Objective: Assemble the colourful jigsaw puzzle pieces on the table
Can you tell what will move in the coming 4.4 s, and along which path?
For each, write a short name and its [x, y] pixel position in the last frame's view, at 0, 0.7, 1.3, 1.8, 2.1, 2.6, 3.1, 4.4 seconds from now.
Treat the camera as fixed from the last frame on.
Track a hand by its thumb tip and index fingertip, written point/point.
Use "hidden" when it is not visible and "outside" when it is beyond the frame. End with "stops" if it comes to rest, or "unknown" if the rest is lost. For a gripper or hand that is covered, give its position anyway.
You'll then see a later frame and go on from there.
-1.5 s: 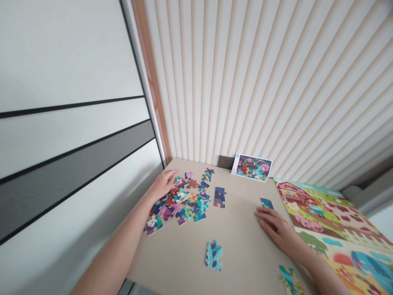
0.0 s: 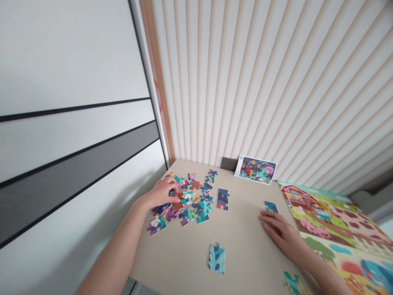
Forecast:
navy puzzle piece with red flower: [173, 193] [171, 180] [220, 220] [220, 221] [224, 215] stops
left hand: [179, 200]/[177, 194] [175, 177]/[172, 179] [209, 202]/[218, 199] [211, 212]/[221, 208] [209, 209]/[216, 208] [216, 221]/[222, 208] [216, 221]/[221, 209] [218, 222]/[220, 214]
right hand: [266, 227]/[259, 220] [266, 227]/[259, 219] [266, 226]/[259, 219] [223, 233]/[218, 217] [227, 225]/[223, 210] [232, 224]/[227, 216] [231, 219]/[226, 219] [230, 221]/[225, 219]

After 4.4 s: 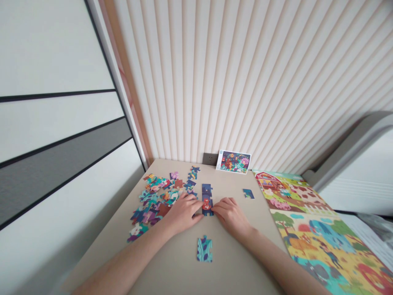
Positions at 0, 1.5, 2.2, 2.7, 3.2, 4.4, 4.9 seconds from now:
left hand: [203, 216]/[205, 207] [203, 215]/[207, 202] [199, 214]/[205, 195] [200, 214]/[205, 196] [199, 212]/[206, 203] [160, 252]/[166, 237] [142, 236]/[137, 222]
right hand: [215, 212]/[210, 211] [213, 214]/[208, 203] [215, 211]/[211, 199] [217, 210]/[213, 198] [251, 198]/[248, 190] unknown

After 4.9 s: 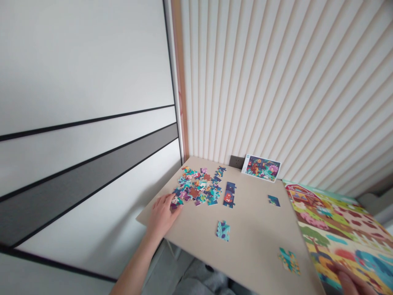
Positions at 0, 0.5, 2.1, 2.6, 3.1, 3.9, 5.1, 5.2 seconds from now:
red and teal puzzle piece: hidden hidden hidden hidden hidden [206, 168] [225, 195] [227, 198]
left hand: [178, 205]/[176, 195] [184, 203]/[188, 190] [188, 210]/[196, 199] [196, 181]/[205, 173] [198, 179]/[203, 171] [207, 172]/[213, 164] [225, 197]/[226, 185] [226, 202]/[228, 188]

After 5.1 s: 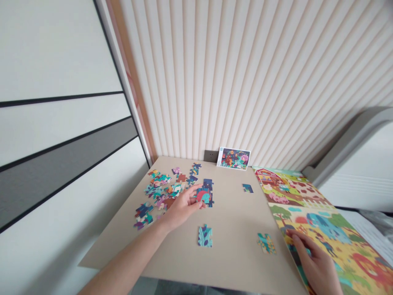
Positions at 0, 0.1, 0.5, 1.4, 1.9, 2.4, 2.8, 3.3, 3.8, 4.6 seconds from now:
red and teal puzzle piece: [204, 197] [206, 200] [207, 215] stops
turquoise leaf corner puzzle piece: [204, 237] [204, 237] [204, 237] [204, 237] [204, 237] [204, 237] [204, 237] [206, 235] [206, 229] [206, 227]
left hand: [204, 202]/[204, 185] [205, 207]/[206, 188] [205, 223]/[209, 207] [205, 223]/[209, 207] [205, 221]/[209, 206] [195, 208]/[206, 210] stops
right hand: [294, 239]/[290, 233] [294, 239]/[290, 233] [294, 239]/[291, 234] [293, 239]/[290, 234] [295, 241]/[291, 234] [232, 235]/[223, 221] [214, 224]/[207, 213] [212, 245]/[207, 228] [211, 237]/[208, 230] [216, 241]/[211, 229]

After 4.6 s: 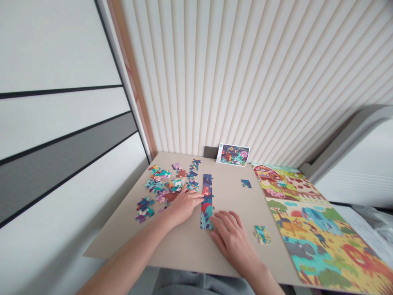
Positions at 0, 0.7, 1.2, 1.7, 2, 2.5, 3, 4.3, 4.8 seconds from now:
purple and pink puzzle piece: hidden hidden [166, 215] [166, 215] [172, 219] [226, 244] [227, 246] [227, 240] [227, 240]
teal and purple puzzle piece with white figure: [145, 216] [145, 216] [145, 216] hidden hidden hidden hidden [165, 226] [166, 233]
left hand: [198, 202]/[206, 203] [200, 210]/[207, 210] [181, 242]/[189, 232] [165, 223]/[161, 210] [170, 227]/[169, 213] [205, 232]/[208, 218] [198, 230]/[203, 223] [161, 236]/[167, 225] [167, 239]/[170, 220]
right hand: [215, 233]/[210, 222] [268, 254]/[266, 246] unknown

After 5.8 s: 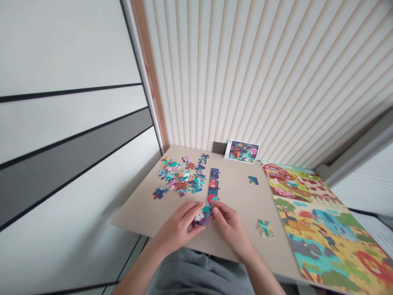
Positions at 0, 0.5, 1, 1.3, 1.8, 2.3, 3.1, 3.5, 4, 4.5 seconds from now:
purple and pink puzzle piece: hidden hidden hidden hidden hidden hidden [199, 218] [195, 216] [191, 214] [182, 202]
teal and purple puzzle piece with white figure: [202, 216] [220, 213] [220, 218] [221, 216] [217, 215] [217, 216] [228, 210] [228, 211] [229, 216] [195, 217]
left hand: [201, 225]/[205, 204] [209, 218]/[213, 207] [214, 230]/[218, 210] [212, 225]/[217, 207] [205, 217]/[213, 205] [205, 218]/[213, 212] [200, 209]/[204, 205] [191, 224]/[193, 205] [191, 222]/[191, 205] [183, 211]/[181, 199]
right hand: [215, 210]/[209, 203] [225, 221]/[225, 208] [225, 224]/[227, 217] [223, 224]/[225, 210] [223, 225]/[220, 217] [224, 224]/[221, 221] [235, 213]/[232, 204] [230, 220]/[228, 204] [228, 221]/[229, 205] [194, 227]/[192, 211]

